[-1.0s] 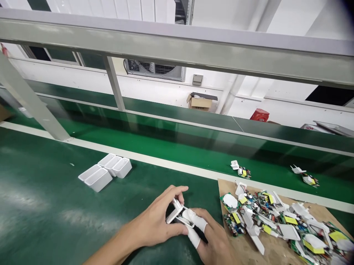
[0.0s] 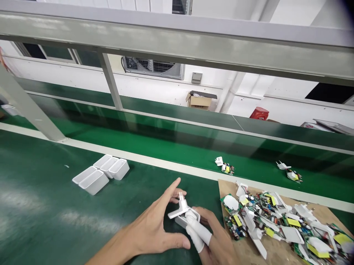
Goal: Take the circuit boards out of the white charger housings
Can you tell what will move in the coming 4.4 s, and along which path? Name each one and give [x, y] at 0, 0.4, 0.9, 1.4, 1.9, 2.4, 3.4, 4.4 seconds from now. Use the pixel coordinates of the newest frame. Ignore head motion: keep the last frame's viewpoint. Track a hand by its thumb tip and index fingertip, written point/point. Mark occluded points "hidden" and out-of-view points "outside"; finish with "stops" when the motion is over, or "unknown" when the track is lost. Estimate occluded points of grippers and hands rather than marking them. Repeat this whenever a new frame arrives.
white charger housing with board and plug cap: [184, 214] [185, 215] [184, 214] [193, 214] [191, 215] [197, 211] [195, 217] [202, 184]
left hand: [187, 245]/[179, 179] [186, 230]/[181, 179] [185, 232]/[181, 180] [194, 233]/[192, 199] [199, 248]/[192, 197] outside/[196, 197] [191, 228]/[190, 194] [206, 199]/[199, 170]
right hand: [200, 232]/[190, 216] [199, 227]/[192, 214] [199, 227]/[189, 213] [203, 212]/[192, 208] [201, 215]/[192, 207] [206, 226]/[196, 216] [205, 214]/[190, 209] [196, 229]/[191, 222]

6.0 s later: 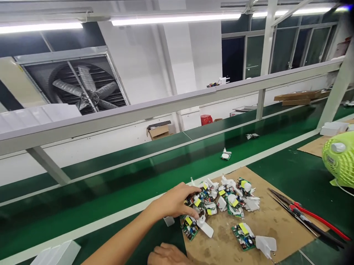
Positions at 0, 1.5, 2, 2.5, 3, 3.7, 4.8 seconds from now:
circuit board with white plug cap: hidden outside outside [138, 262] [126, 256] outside outside
left hand: [199, 217]/[200, 190] [115, 264]/[119, 243] outside/[121, 244] outside/[121, 238] outside/[126, 254] outside/[127, 249] outside/[131, 247]

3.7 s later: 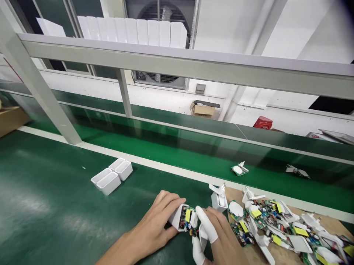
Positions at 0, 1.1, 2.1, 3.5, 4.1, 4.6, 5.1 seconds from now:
white charger housing: [178, 217] [182, 218] [183, 219] [193, 218] [191, 216] [187, 221] [197, 220]
left hand: [176, 222]/[188, 203] [182, 222]/[191, 204] [183, 222]/[192, 204] [188, 237]/[184, 189] [184, 223]/[191, 201] [186, 242]/[185, 193] [192, 232]/[189, 199]
right hand: [207, 236]/[199, 209] [208, 234]/[200, 210] [210, 234]/[202, 210] [203, 231]/[192, 220] [202, 231]/[190, 216] [201, 235]/[191, 216] [204, 214]/[189, 214]

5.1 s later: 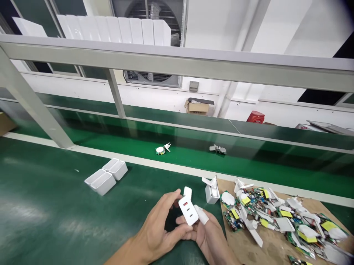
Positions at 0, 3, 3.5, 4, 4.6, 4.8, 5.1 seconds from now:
white charger housing: [188, 211] [205, 193] stops
white charger housing: [119, 169] [119, 169] [146, 179] [173, 189] [173, 193] [172, 196] [176, 203]
circuit board with white plug cap: hidden [173, 220] [175, 216] [177, 213] [171, 229] [188, 206] [187, 207]
left hand: [184, 222]/[180, 192] [175, 228]/[175, 199] unknown
right hand: [195, 205]/[182, 207] [185, 222]/[183, 206] unknown

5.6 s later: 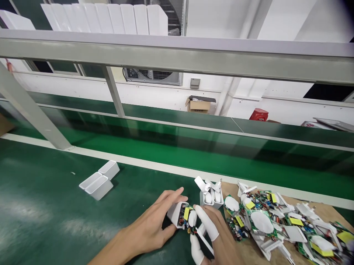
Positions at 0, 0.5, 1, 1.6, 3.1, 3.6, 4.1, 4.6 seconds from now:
white charger housing: [177, 214] [178, 215] [181, 216] [182, 214] [180, 216] [183, 229] [178, 211] [198, 198]
circuit board with white plug cap: [188, 218] [188, 217] [190, 217] [181, 214] [180, 214] [183, 211] [186, 208] [199, 195]
left hand: [172, 222]/[183, 189] [173, 223]/[184, 189] [177, 222]/[186, 189] [180, 223]/[184, 191] [173, 204]/[180, 191] [191, 263]/[182, 195] [174, 217]/[178, 188] [197, 208]/[196, 178]
right hand: [205, 231]/[196, 208] [203, 231]/[196, 208] [204, 230]/[197, 204] [199, 228]/[195, 209] [194, 228]/[184, 210] [195, 223]/[182, 215] [198, 227]/[189, 208] [224, 211]/[222, 194]

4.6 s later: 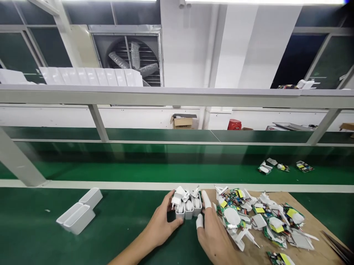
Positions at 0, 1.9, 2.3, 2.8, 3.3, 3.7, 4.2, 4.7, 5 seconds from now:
white charger housing: [180, 208] [179, 199] stops
white charger housing: [79, 219] hidden [158, 223] [161, 227] [163, 234] [163, 235] [164, 233] [165, 233] [171, 235]
circuit board with white plug cap: [180, 205] [179, 196] stops
circuit board with white plug cap: hidden [181, 248] [179, 243] [173, 225] [170, 230] [170, 230] [170, 229] [170, 228] [169, 232]
right hand: [203, 216]/[199, 200] [177, 256]/[180, 216] [191, 258]/[180, 228] [188, 233]/[181, 213] [186, 240]/[175, 220] [187, 241]/[175, 218] [184, 238]/[174, 216] [185, 238]/[175, 216] [179, 244]/[174, 222]

